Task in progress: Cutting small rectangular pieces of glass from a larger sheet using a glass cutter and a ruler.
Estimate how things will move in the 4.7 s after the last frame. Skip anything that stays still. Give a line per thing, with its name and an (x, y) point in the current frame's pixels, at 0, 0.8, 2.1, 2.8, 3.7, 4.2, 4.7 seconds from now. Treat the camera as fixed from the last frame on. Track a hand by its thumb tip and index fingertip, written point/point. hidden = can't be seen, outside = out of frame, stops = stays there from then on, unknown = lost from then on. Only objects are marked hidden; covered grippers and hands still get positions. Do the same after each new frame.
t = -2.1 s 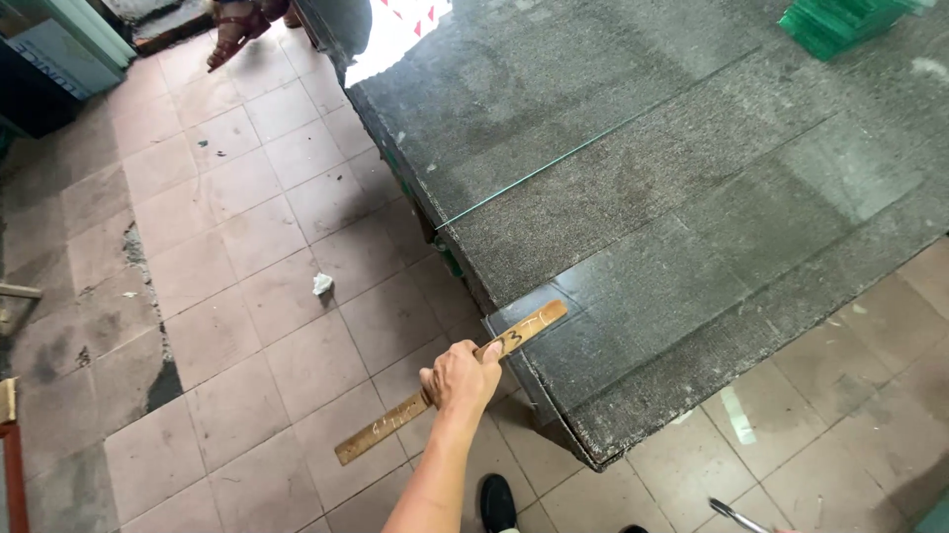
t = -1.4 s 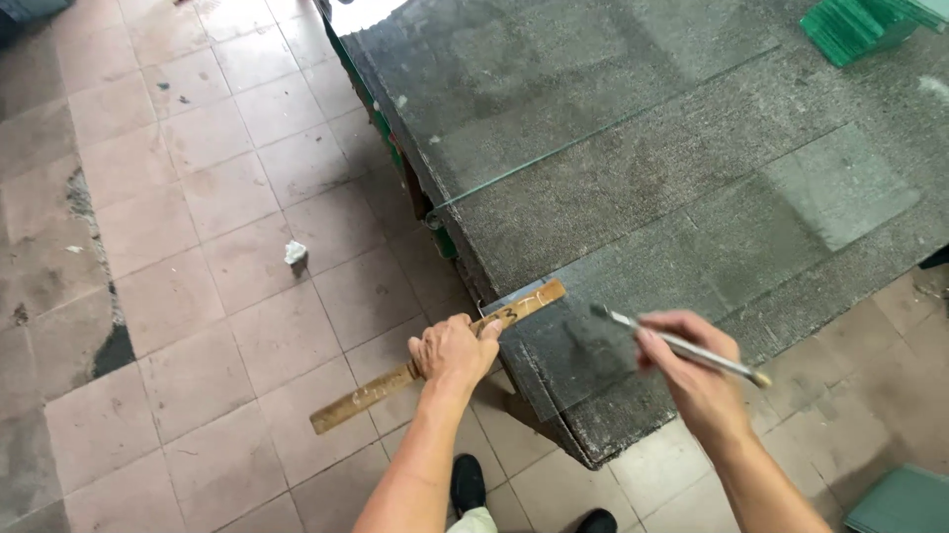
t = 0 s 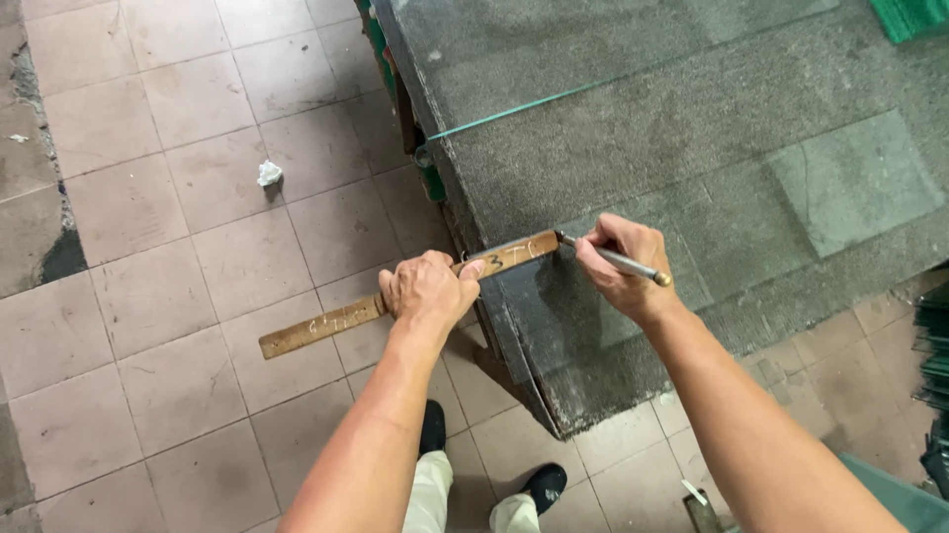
wooden ruler: (411, 295) (485, 440) hidden (532, 190) (424, 336) (424, 333) (423, 342)
pen-shaped metal glass cutter: (614, 259) (680, 399) (711, 370) (838, 287) (711, 302) (634, 287) (627, 308)
long clear glass strip: (719, 244) (719, 244) (711, 284) (736, 255) (705, 269) stops
left hand: (479, 266)/(449, 275) (555, 413)/(506, 399) unknown
right hand: (579, 241)/(597, 249) (649, 378)/(664, 385) (695, 349)/(685, 310) (810, 298)/(809, 228) (675, 288)/(665, 297) (596, 277)/(604, 280) (596, 289)/(617, 299)

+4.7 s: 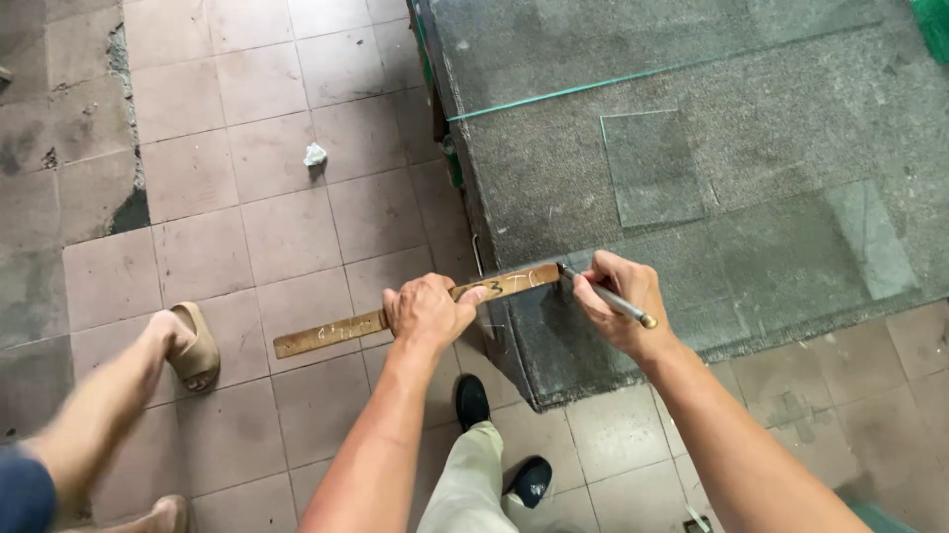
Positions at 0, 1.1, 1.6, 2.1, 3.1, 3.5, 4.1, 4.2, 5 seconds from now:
wooden ruler: (417, 311) (477, 375) (373, 327) (386, 325) (420, 321) (419, 301) (419, 300) (421, 306) (487, 388)
pen-shaped metal glass cutter: (608, 296) (735, 360) (715, 370) (738, 374) (737, 349) (650, 278) (614, 282) (616, 290) (787, 448)
long clear glass strip: (704, 281) (706, 294) (672, 294) (666, 294) (673, 284) stops
left hand: (482, 292)/(451, 290) (501, 359)/(492, 355) (405, 352)/(396, 349) unknown
right hand: (579, 275)/(600, 286) (742, 360)/(735, 301) (706, 368)/(697, 305) (728, 375)/(713, 307) (727, 342)/(716, 304) (616, 263)/(618, 272) (582, 260)/(605, 273) (587, 270)/(610, 281) (766, 433)/(764, 401)

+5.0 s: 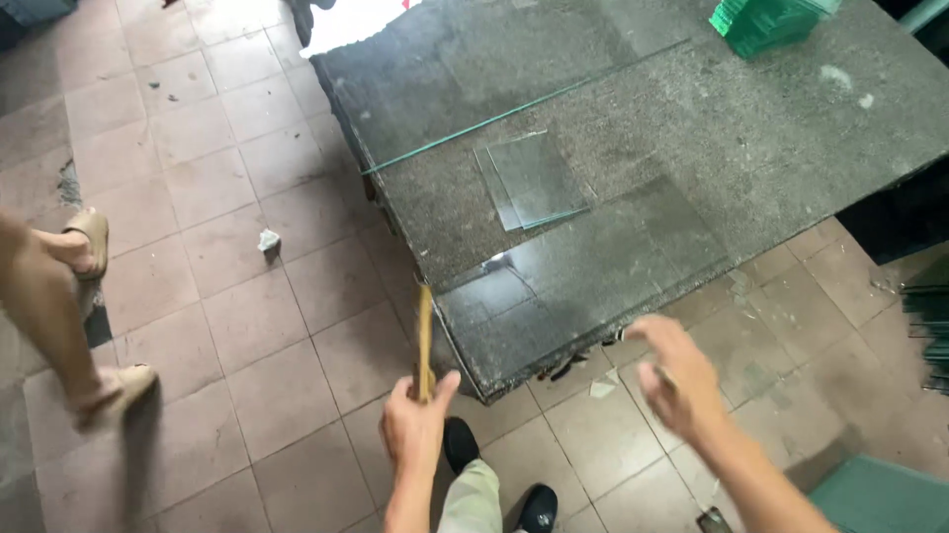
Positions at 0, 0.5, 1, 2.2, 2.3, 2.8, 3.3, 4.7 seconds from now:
wooden ruler: (424, 385) (291, 360) (470, 191) (366, 324) (366, 321) (362, 322) (384, 369) hidden
pen-shaped metal glass cutter: (660, 373) (619, 345) (612, 333) (563, 265) (532, 257) (505, 268) (537, 324) (612, 335)
long clear glass strip: (581, 281) (566, 298) (560, 295) (549, 284) (549, 284) (549, 284) (549, 284) (549, 298)
left hand: (462, 380)/(431, 391) (400, 332)/(398, 340) (493, 166)/(488, 173) (418, 293)/(397, 312) (420, 292)/(398, 309) (417, 292)/(395, 302) (439, 341)/(414, 347) unknown
right hand: (645, 367)/(634, 340) (622, 335)/(611, 289) (610, 336)/(602, 289) (538, 251)/(535, 274) (504, 246)/(506, 256) (480, 257)/(498, 260) (511, 308)/(530, 312) (624, 336)/(600, 302)

